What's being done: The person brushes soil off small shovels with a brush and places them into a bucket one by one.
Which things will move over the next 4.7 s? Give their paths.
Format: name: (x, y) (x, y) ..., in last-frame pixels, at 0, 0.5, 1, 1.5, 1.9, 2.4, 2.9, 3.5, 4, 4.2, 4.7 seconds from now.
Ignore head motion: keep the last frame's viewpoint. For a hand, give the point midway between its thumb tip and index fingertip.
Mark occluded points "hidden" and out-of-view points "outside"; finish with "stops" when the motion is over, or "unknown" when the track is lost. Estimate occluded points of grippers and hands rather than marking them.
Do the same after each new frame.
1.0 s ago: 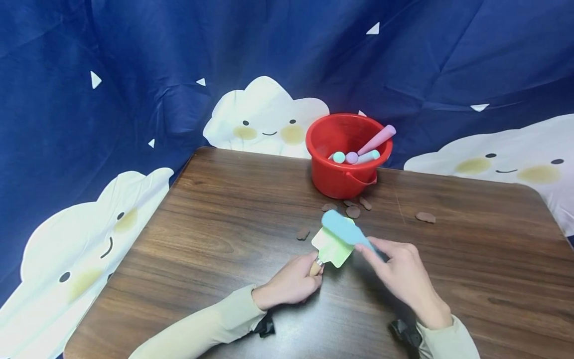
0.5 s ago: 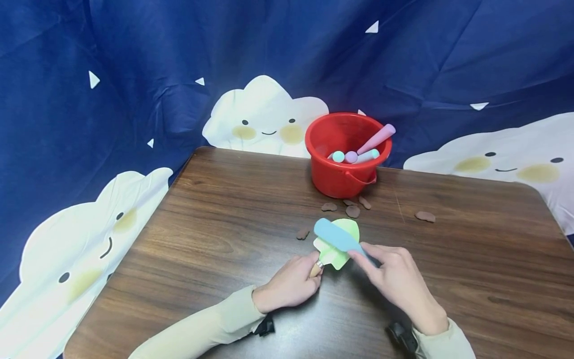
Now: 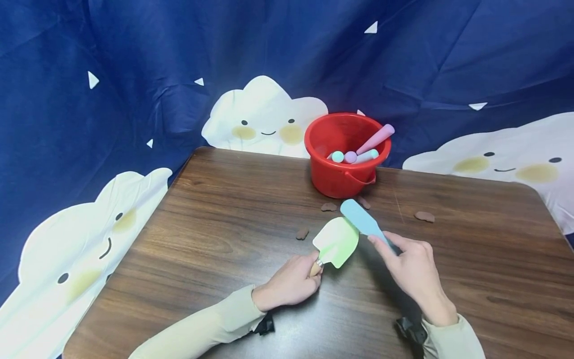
green shovel with wooden handle: (330, 249) (326, 238) (327, 247) (328, 249) (328, 251) (329, 249) (324, 236) (326, 249) (328, 249) (328, 256) (328, 251)
light blue brush: (368, 225) (349, 256) (368, 229) (341, 240) (341, 241) (370, 224) (345, 256) (362, 236) (351, 236) (337, 248) (357, 234)
right hand: (381, 237) (365, 260) (383, 237) (356, 248) (356, 248) (384, 235) (362, 263) (377, 244) (365, 245) (351, 255) (371, 244)

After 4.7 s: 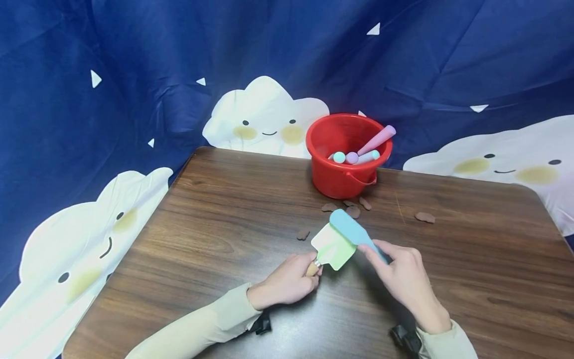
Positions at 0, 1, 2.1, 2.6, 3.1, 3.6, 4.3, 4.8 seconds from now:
green shovel with wooden handle: (329, 251) (326, 252) (324, 244) (301, 203) (304, 151) (319, 140) (324, 139) (333, 152)
light blue brush: (358, 234) (354, 248) (380, 238) (383, 240) (387, 241) (395, 242) (396, 242) (400, 242)
left hand: (324, 276) (320, 279) (315, 268) (299, 228) (298, 166) (311, 151) (316, 143) (304, 138)
right hand: (372, 245) (369, 255) (393, 247) (398, 248) (402, 249) (409, 251) (411, 251) (414, 251)

